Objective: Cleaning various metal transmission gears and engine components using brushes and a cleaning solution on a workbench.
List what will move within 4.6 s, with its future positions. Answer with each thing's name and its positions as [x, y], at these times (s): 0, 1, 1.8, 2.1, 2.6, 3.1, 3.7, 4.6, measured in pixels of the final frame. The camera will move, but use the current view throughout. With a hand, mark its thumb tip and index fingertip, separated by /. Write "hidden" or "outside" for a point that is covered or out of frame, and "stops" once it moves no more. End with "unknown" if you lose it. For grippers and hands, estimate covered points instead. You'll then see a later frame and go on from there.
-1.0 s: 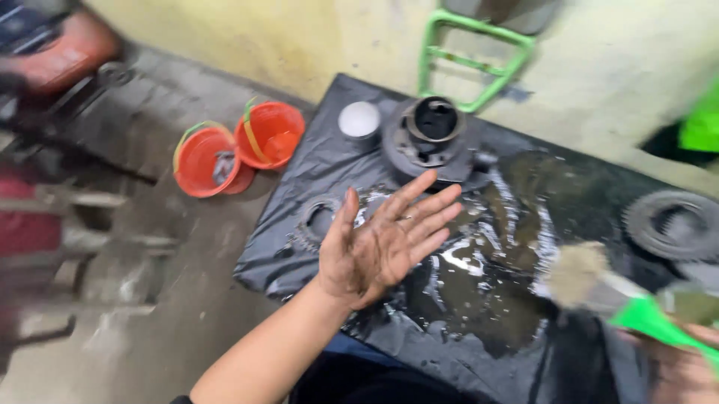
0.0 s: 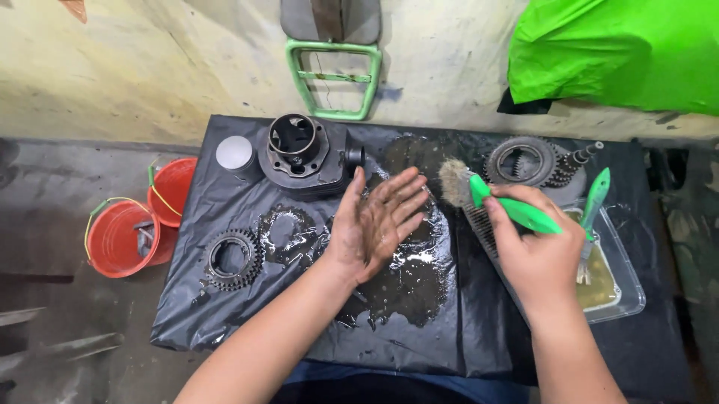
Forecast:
wide green-handled paintbrush: [497, 200] [503, 182] [677, 250] [678, 268] [666, 264] [655, 281] [667, 278] [702, 267]
left hand: [354, 168]/[414, 168] [426, 184]/[430, 172] [436, 205]/[460, 185] [432, 203]/[463, 183] [447, 204]/[473, 172] [422, 190]/[427, 186] [348, 201]/[371, 170] [358, 255]/[370, 242]
right hand: [489, 203]/[491, 198] [498, 184]/[500, 180] [696, 257]/[705, 255] [699, 277]/[711, 274] [688, 268]/[698, 267] [699, 278]/[702, 269] outside outside/[706, 231]

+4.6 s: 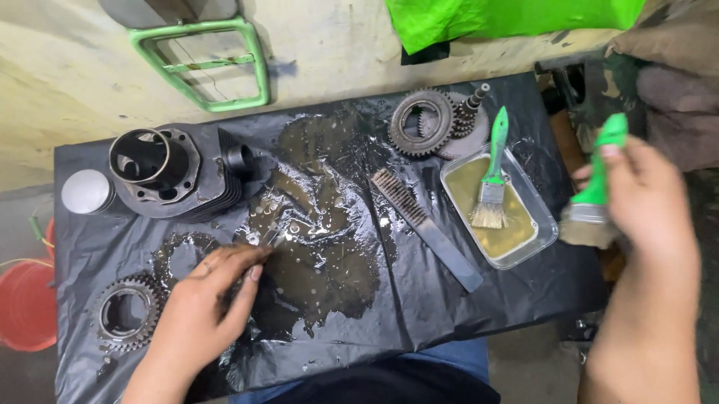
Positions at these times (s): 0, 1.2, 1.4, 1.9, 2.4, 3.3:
wide green-handled paintbrush: [598, 185] [515, 202] [493, 206] [493, 206] [493, 206] hidden
narrow green-handled paintbrush: [493, 171] [472, 193] [311, 275] [284, 126] [267, 203] [339, 77]
left hand: [255, 274]/[267, 254] [191, 295]/[206, 274] [191, 298]/[207, 278] [177, 310]/[194, 292] [179, 307]/[197, 289] [194, 296]/[210, 278]
right hand: [610, 148]/[597, 147] [494, 174]/[491, 173] [334, 263]/[344, 269] [312, 108]/[316, 111] [291, 180]/[293, 180] [356, 63]/[357, 62]

